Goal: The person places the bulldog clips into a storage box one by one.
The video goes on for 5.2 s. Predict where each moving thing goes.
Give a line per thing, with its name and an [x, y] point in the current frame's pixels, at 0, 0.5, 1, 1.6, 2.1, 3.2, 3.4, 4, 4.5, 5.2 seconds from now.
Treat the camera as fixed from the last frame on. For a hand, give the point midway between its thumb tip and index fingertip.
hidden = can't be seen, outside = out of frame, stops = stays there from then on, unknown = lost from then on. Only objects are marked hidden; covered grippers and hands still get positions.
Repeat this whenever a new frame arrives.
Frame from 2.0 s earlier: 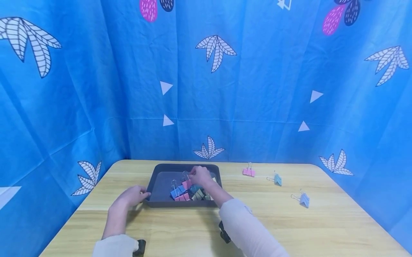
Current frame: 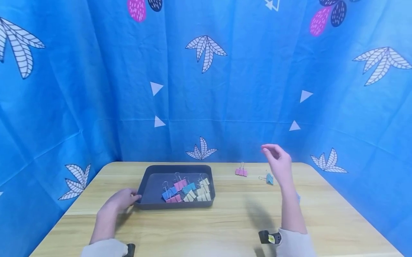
blue bulldog clip: [298, 198] [298, 198] [298, 198] [298, 198] [296, 202] [291, 201] [289, 201] [287, 199] [289, 199] [286, 194]
right hand: [261, 148] [283, 153] [294, 174] [293, 191] [294, 196] [291, 200] [291, 198] [289, 197] [291, 196] [287, 191]

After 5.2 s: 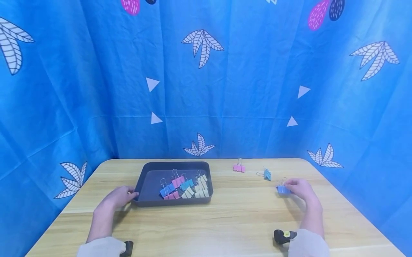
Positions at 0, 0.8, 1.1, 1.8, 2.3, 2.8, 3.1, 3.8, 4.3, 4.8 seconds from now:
blue bulldog clip: [283, 189] [275, 181] [267, 178] [250, 173] [241, 170] [233, 168] [227, 166] [220, 162] [213, 162] [204, 161]
right hand: [285, 186] [275, 178] [267, 175] [249, 169] [241, 166] [232, 164] [226, 162] [219, 159] [212, 158] [203, 157]

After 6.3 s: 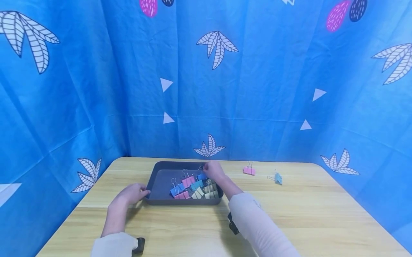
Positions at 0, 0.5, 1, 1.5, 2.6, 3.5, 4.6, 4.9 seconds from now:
right hand: [201, 172] [202, 173] [206, 165] [224, 156] [251, 168] [252, 173] stops

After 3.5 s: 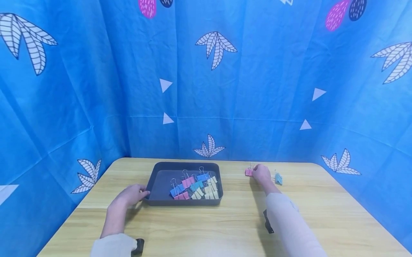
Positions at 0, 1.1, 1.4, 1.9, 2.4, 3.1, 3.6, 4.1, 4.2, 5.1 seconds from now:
pink bulldog clip: [248, 172] [249, 173] [249, 172] [249, 173] [247, 172] [243, 171] [238, 169] [231, 169] [229, 169] [215, 169]
right hand: [253, 173] [252, 173] [252, 173] [251, 173] [249, 172] [244, 171] [239, 169] [231, 168] [229, 168] [215, 167]

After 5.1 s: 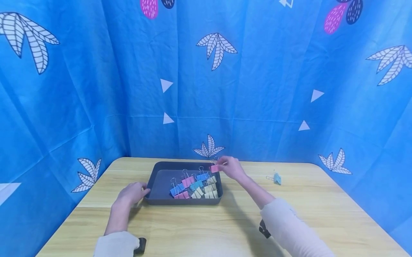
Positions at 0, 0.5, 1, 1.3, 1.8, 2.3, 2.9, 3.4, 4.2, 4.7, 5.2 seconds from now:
pink bulldog clip: [216, 168] [208, 170] [201, 173] [196, 174] [189, 178] [182, 180] [172, 185] [166, 189] [158, 194] stops
right hand: [215, 166] [207, 167] [199, 170] [195, 171] [188, 175] [181, 178] [172, 183] [166, 186] [159, 192] [158, 194] [159, 187]

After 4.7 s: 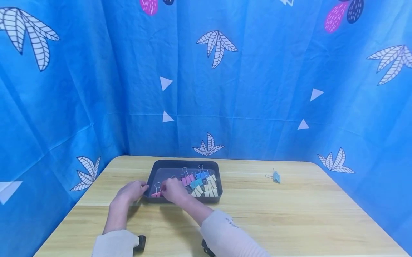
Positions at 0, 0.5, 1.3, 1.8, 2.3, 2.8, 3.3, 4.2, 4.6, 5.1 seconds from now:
teal bulldog clip: [276, 177] [276, 177] [276, 177] [276, 177] [276, 177] [276, 177] [277, 175] [273, 181] [273, 185] [273, 186]
right hand: [158, 193] [159, 186] [200, 160] [214, 154] [259, 144] [278, 158] [274, 173] [273, 179] [273, 183] [273, 183]

